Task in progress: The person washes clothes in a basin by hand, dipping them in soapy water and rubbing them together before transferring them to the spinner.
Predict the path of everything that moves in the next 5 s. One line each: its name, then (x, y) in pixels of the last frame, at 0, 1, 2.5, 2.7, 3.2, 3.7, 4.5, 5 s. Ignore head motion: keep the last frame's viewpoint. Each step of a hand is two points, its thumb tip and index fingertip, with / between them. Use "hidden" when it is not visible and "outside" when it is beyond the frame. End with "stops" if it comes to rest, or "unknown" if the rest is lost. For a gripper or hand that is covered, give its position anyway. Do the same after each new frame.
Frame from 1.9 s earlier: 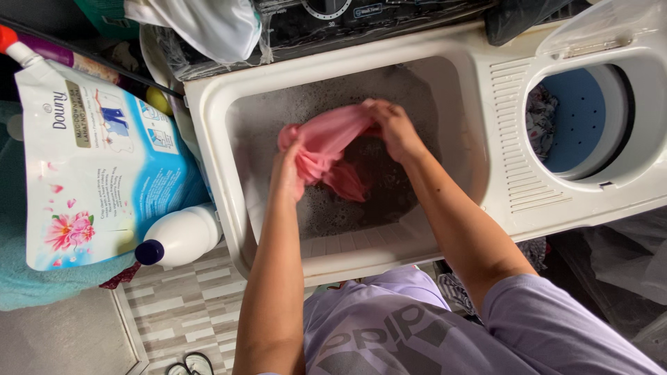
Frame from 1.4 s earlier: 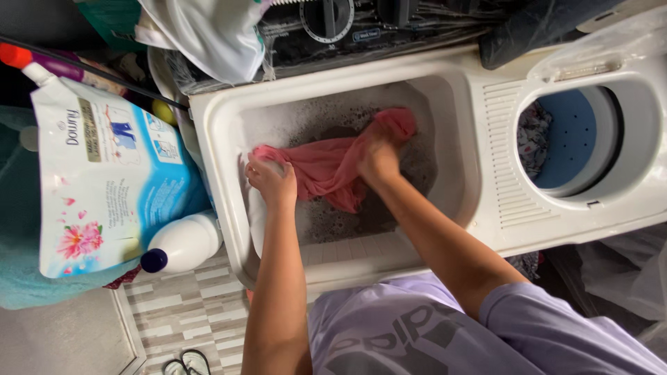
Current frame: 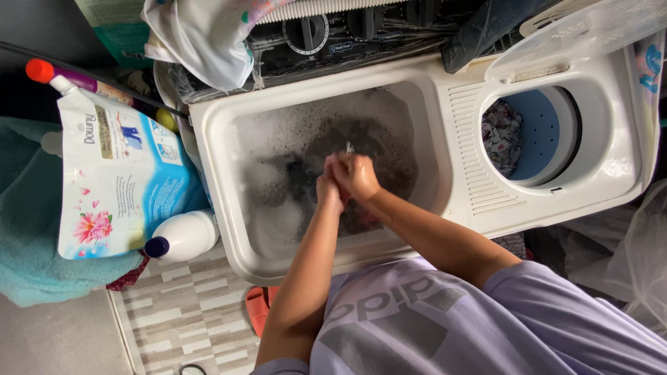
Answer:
pink garment: (352, 198) (346, 180) (329, 161) (342, 168) (335, 162) (352, 166) (353, 167) (340, 172)
left hand: (330, 158)/(342, 156) (324, 164)/(334, 172) (314, 153)/(328, 154) (325, 159)/(338, 158) (319, 165)/(329, 166) (333, 159)/(341, 161) (341, 164)/(339, 162) (303, 175)/(298, 166)
right hand: (334, 157)/(340, 166) (342, 168)/(339, 174) (318, 161)/(320, 161) (334, 147)/(343, 143) (460, 262)/(457, 257) (396, 239)/(383, 227) (442, 195)/(442, 183) (333, 177)/(333, 171)

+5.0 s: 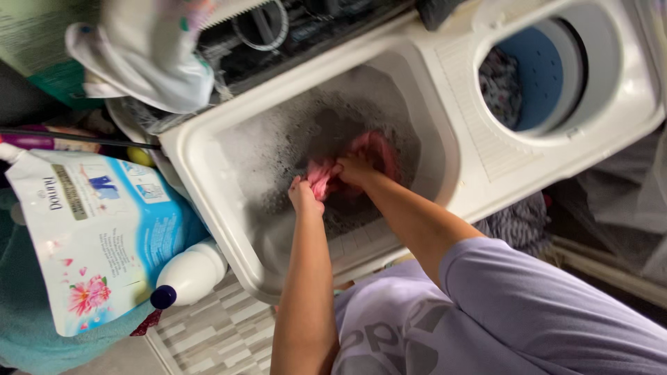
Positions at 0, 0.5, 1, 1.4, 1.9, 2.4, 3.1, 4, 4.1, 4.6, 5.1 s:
pink garment: (344, 167) (319, 171) (330, 169) (318, 168) (345, 192) (336, 167) (328, 186) (310, 142) (313, 147) (328, 164) (480, 101)
left hand: (307, 177)/(300, 169) (305, 165)/(320, 160) (306, 164)/(315, 162) (302, 163)/(312, 168) (324, 189)/(300, 168) (331, 200)/(318, 180) (311, 206)/(325, 187) (290, 170)/(292, 152) (291, 171)/(306, 162) (309, 175)/(315, 172) (507, 136)/(493, 117)
right hand: (338, 173)/(337, 167) (312, 147)/(318, 156) (340, 148)/(336, 145) (314, 162)/(318, 164) (350, 211)/(352, 201) (376, 169)/(375, 172) (337, 176)/(321, 183) (321, 163)/(337, 135) (319, 188)/(326, 159) (339, 178)/(338, 167) (595, 122)/(598, 109)

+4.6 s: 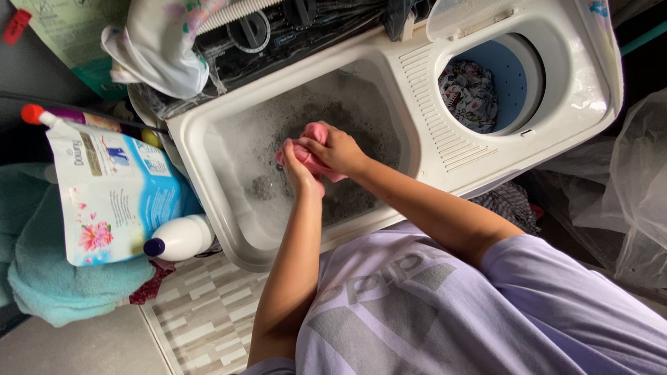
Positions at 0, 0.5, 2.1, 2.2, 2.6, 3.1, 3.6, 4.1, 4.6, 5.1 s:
pink garment: (312, 149) (428, 87) (523, 74) (530, 76) (462, 84) stops
small pale pink cloth: hidden hidden hidden hidden hidden hidden hidden (335, 200) (311, 177) (285, 152)
left hand: (287, 146)/(293, 146) (429, 101)/(417, 85) unknown
right hand: (308, 145)/(309, 138) (473, 76)/(469, 65) (605, 76)/(619, 69) (592, 83)/(613, 74) (392, 153)/(389, 145) (360, 189)/(362, 185) (326, 179)/(331, 181) (355, 126)/(364, 125) (364, 209)/(363, 204) (289, 159)/(274, 150)

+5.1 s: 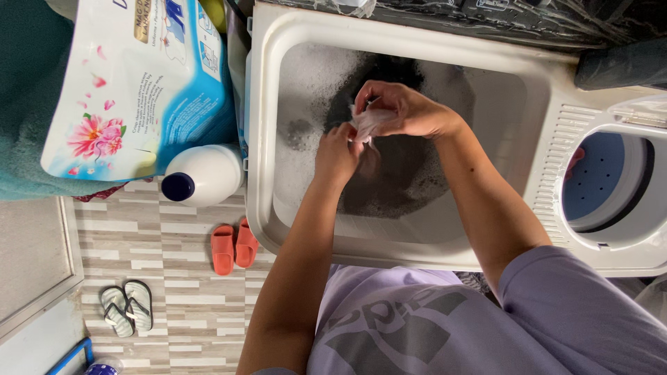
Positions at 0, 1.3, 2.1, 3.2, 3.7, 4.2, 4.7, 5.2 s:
pink garment with cartoon print: hidden hidden hidden (415, 168) (384, 146) (399, 144) (370, 156) (398, 178)
small pale pink cloth: (370, 125) (344, 74) stops
small grey-white cloth: hidden hidden hidden (388, 146) (377, 114) hidden hidden hidden
left hand: (359, 153)/(354, 131) (343, 111)/(326, 77) (343, 117)/(330, 86) (357, 164)/(359, 147) (359, 142)/(352, 128) (381, 137)/(383, 141) (363, 151)/(365, 149) (353, 182)/(361, 153)
right hand: (373, 138)/(360, 114) (362, 144)/(367, 141) (386, 146)/(392, 149) (392, 121)/(378, 136) (403, 135)/(407, 99) (452, 147)/(460, 115) (430, 147)/(425, 147) (449, 150)/(454, 155)

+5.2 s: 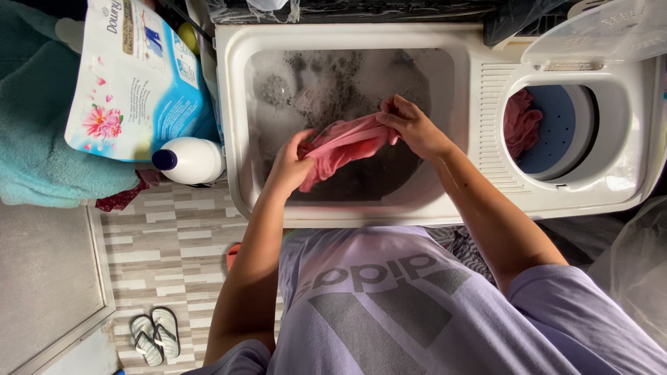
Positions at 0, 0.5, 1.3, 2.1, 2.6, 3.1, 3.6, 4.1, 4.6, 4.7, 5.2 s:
pink garment with cartoon print: (346, 146) (348, 132) (355, 145) (355, 141) (355, 120) (360, 124) (348, 126) (357, 167) (365, 114) (359, 121) (365, 121)
left hand: (312, 157)/(314, 132) (305, 129)/(310, 122) (342, 142)/(348, 140) (329, 138)/(332, 139) (274, 143)/(278, 138) (293, 167)/(277, 137) (306, 155)/(303, 138) (307, 162)/(302, 147) (306, 158)/(298, 141) (310, 161)/(306, 142) (323, 143)/(321, 138)
right hand: (380, 114)/(385, 118) (392, 132)/(391, 124) (367, 140)/(366, 134) (384, 118)/(375, 123) (428, 82)/(437, 71) (435, 102)/(426, 79) (365, 131)/(355, 107) (346, 164)/(343, 159) (344, 163)/(341, 154) (343, 170)/(339, 167) (411, 99)/(377, 98)

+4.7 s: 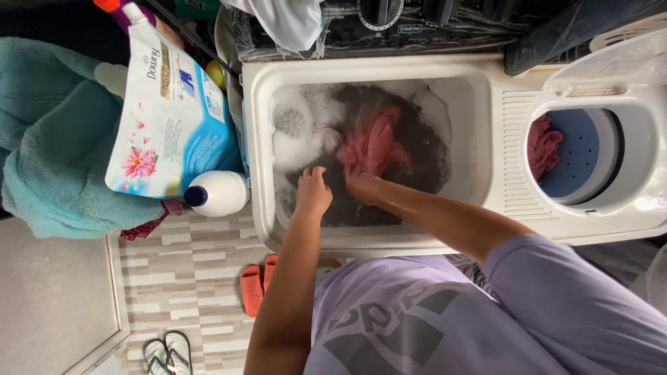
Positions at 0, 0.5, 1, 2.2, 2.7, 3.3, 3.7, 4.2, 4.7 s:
pink garment with cartoon print: (372, 146) (382, 149) (352, 170) (354, 177) (356, 166) (359, 162) (363, 163) (355, 173) (350, 166)
left hand: (326, 186)/(322, 167) (339, 168)/(336, 163) (329, 172)/(330, 171) (335, 157)/(346, 155) (346, 151)/(363, 150) (347, 153)/(360, 154) (340, 152)/(349, 151) (344, 155)/(358, 155) (344, 156)/(353, 161)
right hand: (357, 193)/(353, 190) (433, 134)/(402, 134) (385, 171)/(387, 165) (346, 172)/(357, 182) (364, 157)/(357, 175) (350, 162)/(355, 178) (391, 139)/(381, 156) (375, 138)/(349, 151) (353, 152)/(357, 153)

